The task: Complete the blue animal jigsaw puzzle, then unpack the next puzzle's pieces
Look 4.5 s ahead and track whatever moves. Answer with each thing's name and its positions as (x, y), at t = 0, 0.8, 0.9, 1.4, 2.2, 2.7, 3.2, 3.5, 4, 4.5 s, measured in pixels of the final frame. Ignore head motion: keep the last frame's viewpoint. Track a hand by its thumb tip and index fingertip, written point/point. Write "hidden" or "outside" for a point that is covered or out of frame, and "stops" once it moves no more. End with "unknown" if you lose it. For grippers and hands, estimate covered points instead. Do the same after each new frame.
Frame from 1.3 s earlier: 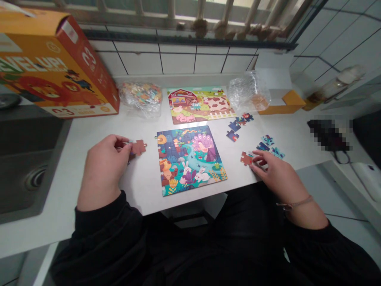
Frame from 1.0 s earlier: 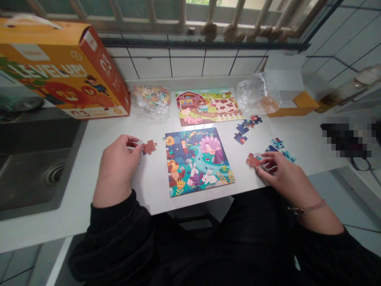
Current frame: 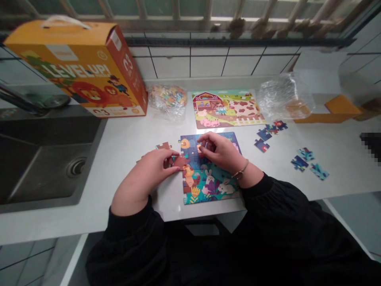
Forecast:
brown puzzle piece: (164, 148) (164, 148) (164, 148) (164, 148) (164, 148) (164, 147) (170, 145) (181, 161) (172, 180) (176, 181)
left hand: (182, 168)/(181, 158) (178, 168)/(173, 164) (177, 166)/(173, 163) (181, 167)/(179, 168) (181, 166)/(184, 167) (162, 153)/(157, 146) (165, 151)/(159, 151) (177, 163)/(175, 155) (175, 185)/(164, 188) (179, 183)/(169, 187)
right hand: (200, 149)/(199, 144) (200, 149)/(199, 146) (200, 149)/(199, 147) (201, 150)/(199, 149) (201, 151)/(199, 150) stops

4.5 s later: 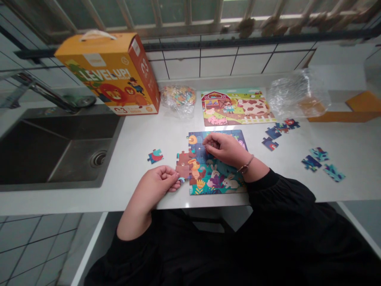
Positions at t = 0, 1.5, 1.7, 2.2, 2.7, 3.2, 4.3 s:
brown puzzle piece: (183, 172) (203, 164) stops
teal and red puzzle piece: (155, 156) (156, 161) (154, 163) (150, 161) (145, 160) stops
dark blue and brown puzzle piece: (282, 128) (282, 128) (282, 128) (282, 128) (281, 127) (280, 126) (267, 129)
partly assembled blue animal jigsaw puzzle: (218, 163) (218, 163) (218, 163) (218, 163) (218, 163) (220, 159) (240, 154)
left hand: (185, 174)/(176, 178) (160, 165)/(153, 157) (159, 166)/(152, 158) (169, 163)/(163, 152) (199, 179)/(196, 161) (201, 179)/(200, 162) (222, 182)/(215, 150)
right hand: (207, 148)/(205, 148) (208, 148)/(205, 148) (208, 148)/(205, 148) (208, 147)/(205, 146) (251, 137)/(250, 134) (285, 131)/(278, 124) (262, 138)/(265, 123)

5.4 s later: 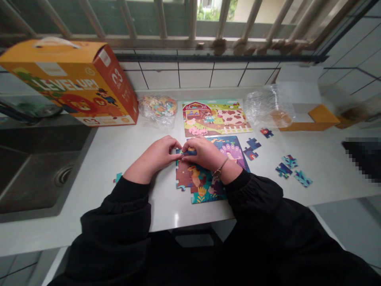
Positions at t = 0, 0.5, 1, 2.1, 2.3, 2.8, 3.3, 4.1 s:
light blue leaf-pattern puzzle piece: (290, 161) (290, 161) (295, 157) (192, 194) (189, 196) (181, 198) (182, 197) (181, 195)
right hand: (182, 160)/(185, 154) (201, 156)/(200, 156) (286, 159)/(293, 158) (201, 186)/(202, 187) (197, 202)/(195, 197) (188, 207)/(185, 202) (190, 205)/(186, 200) (187, 205)/(182, 198)

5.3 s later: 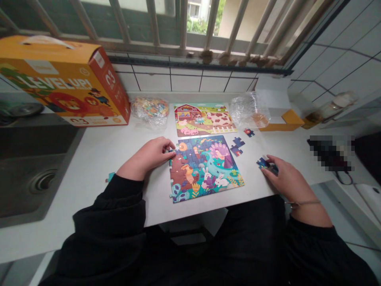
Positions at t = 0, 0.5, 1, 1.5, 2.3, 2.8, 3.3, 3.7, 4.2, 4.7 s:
dark blue and green puzzle piece: (263, 164) (245, 161) (216, 164) stops
light blue corner puzzle piece: (274, 169) (274, 170) (275, 170) (275, 170) (269, 169) (250, 167) (185, 179) (165, 199) stops
left hand: (174, 154)/(174, 151) (174, 154)/(174, 152) (172, 150)/(172, 149) (171, 148)/(171, 148) (170, 147)/(170, 148) (172, 145)/(172, 147) (180, 184)/(176, 183) (168, 193)/(165, 193) (169, 189)/(165, 190) (171, 190)/(165, 189)
right hand: (263, 169)/(266, 158) (244, 167)/(246, 157) (247, 161)/(246, 155) (273, 175)/(277, 168) (267, 173)/(275, 169) (252, 166)/(251, 163) (194, 181)/(193, 178) (190, 204)/(182, 201) (183, 212)/(173, 204) (178, 223)/(170, 203)

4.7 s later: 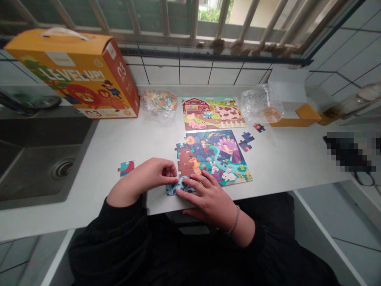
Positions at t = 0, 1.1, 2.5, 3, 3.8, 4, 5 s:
teal and red puzzle piece: (126, 168) hidden (165, 161) (173, 172) stops
left hand: (178, 181)/(173, 180) (157, 161)/(153, 162) (170, 162)/(161, 155) (175, 171)/(171, 168) (175, 170)/(169, 171) (175, 170)/(170, 170) (178, 172)/(172, 167)

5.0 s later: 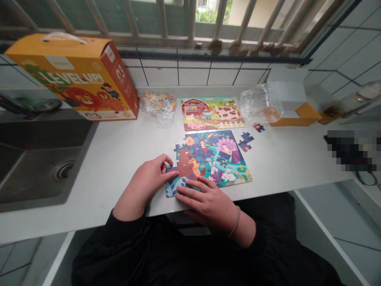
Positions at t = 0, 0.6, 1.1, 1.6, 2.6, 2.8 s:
navy and purple puzzle piece: (245, 145) (244, 144) (248, 146) (188, 146) (168, 144) (165, 139)
navy puzzle piece with red flower: (258, 127) (258, 127) (258, 127) (258, 127) (260, 137) (228, 136)
left hand: (177, 173)/(171, 168) (177, 172)/(170, 168) (174, 166)/(170, 164) (191, 149)/(185, 150) (169, 145)/(165, 143) (167, 140)/(161, 139)
right hand: (185, 213)/(176, 199) (243, 147)/(248, 138) (246, 145)/(247, 145) (200, 143)/(200, 147) (257, 135)/(262, 139) (229, 137)/(229, 134)

